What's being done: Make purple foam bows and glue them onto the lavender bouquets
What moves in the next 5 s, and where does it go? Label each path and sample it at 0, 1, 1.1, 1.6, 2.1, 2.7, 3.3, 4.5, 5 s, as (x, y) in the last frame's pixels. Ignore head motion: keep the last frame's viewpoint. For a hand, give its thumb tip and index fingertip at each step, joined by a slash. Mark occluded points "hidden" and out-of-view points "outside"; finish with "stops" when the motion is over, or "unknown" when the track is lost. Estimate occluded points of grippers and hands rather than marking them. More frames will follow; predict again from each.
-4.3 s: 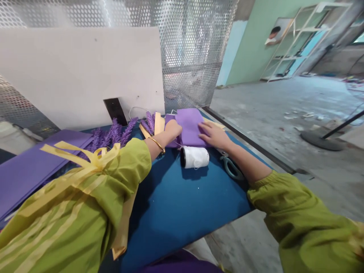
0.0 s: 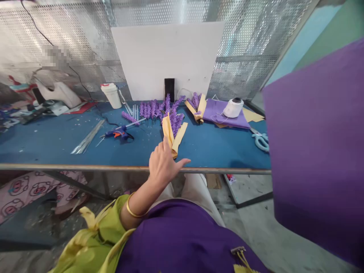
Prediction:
large purple foam sheet: hidden hidden (208, 126) (208, 146) (210, 142) (204, 131) (200, 129) stops
lavender bouquet in tan wrapping: (173, 132) (141, 127) (138, 130) (144, 129) stops
left hand: (185, 157)/(166, 137) (125, 143)/(122, 130) (128, 145)/(121, 128) (179, 168)/(177, 158) (179, 109)/(181, 110) (207, 171)/(208, 167) (193, 157)/(188, 161) (189, 155)/(184, 153) (235, 190)/(241, 166)

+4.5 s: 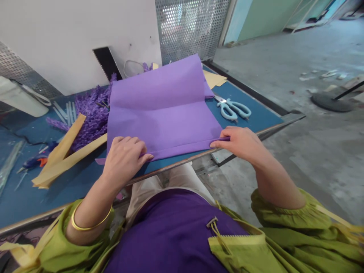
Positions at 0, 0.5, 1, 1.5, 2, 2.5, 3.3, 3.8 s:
left hand: (151, 153)/(145, 153) (207, 176)/(209, 147) (207, 178)/(209, 148) (207, 178)/(207, 147) (174, 184)/(174, 152) (157, 187)/(145, 159) (144, 186)/(126, 160) (179, 183)/(173, 153)
right hand: (211, 143)/(224, 146) (211, 143)/(223, 144) (222, 138)/(231, 141) (210, 159)/(206, 143) (210, 159)/(204, 142) (208, 159)/(203, 141) (200, 160)/(200, 141) (175, 173)/(174, 152)

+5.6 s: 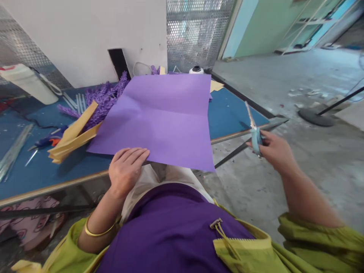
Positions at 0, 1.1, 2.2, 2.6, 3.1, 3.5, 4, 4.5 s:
light blue scissors: (254, 133) (243, 179) (241, 177) (239, 178) (235, 179) (236, 177) (231, 178) (225, 178)
left hand: (140, 156)/(150, 152) (201, 170)/(199, 173) (200, 171)/(198, 173) (200, 172)/(199, 175) (201, 172)/(199, 177) (201, 173)/(200, 179) (204, 174)/(201, 177) (203, 174)/(201, 181)
right hand: (248, 141)/(251, 134) (244, 190)/(231, 186) (244, 188)/(231, 184) (242, 190)/(230, 186) (240, 191)/(228, 187) (239, 190)/(227, 187) (234, 191)/(224, 188) (228, 190)/(221, 187)

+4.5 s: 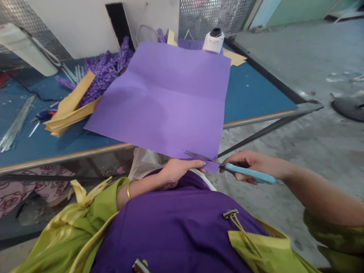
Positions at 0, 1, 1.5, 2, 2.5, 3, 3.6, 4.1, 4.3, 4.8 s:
large purple foam sheet: (169, 99) (171, 100) (170, 101) (168, 101) (171, 97) (175, 99) (182, 100) (109, 74) (91, 142) (131, 137)
light blue scissors: (231, 167) (225, 166) (221, 165) (233, 171) (231, 185) (233, 180) (230, 175) (227, 172) (224, 170) (221, 161)
left hand: (206, 161)/(203, 167) (189, 157)/(186, 160) (189, 158)/(186, 160) (183, 152)/(183, 160) (201, 143)/(198, 143) (217, 138)/(210, 137) (226, 138)/(216, 137) (220, 136)/(212, 141) (216, 134)/(210, 139) (207, 120)/(206, 124)
right hand: (232, 180)/(224, 176) (225, 179)/(228, 176) (221, 179)/(227, 176) (230, 184)/(223, 179) (224, 194)/(218, 177) (223, 186)/(225, 170) (219, 181)/(219, 165) (216, 179)/(212, 164) (215, 177)/(210, 164) (212, 170)/(204, 159)

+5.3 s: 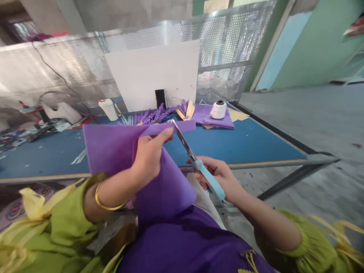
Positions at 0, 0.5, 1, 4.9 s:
large purple foam sheet: (142, 171) (144, 90) (133, 109) hidden
light blue scissors: (198, 164) (208, 94) (204, 117) (220, 104)
left hand: (173, 127)/(171, 134) (153, 38)/(173, 47) (165, 85)/(167, 86) unknown
right hand: (191, 174)/(188, 167) (202, 93)/(201, 102) (198, 120)/(201, 121) (210, 107)/(216, 111)

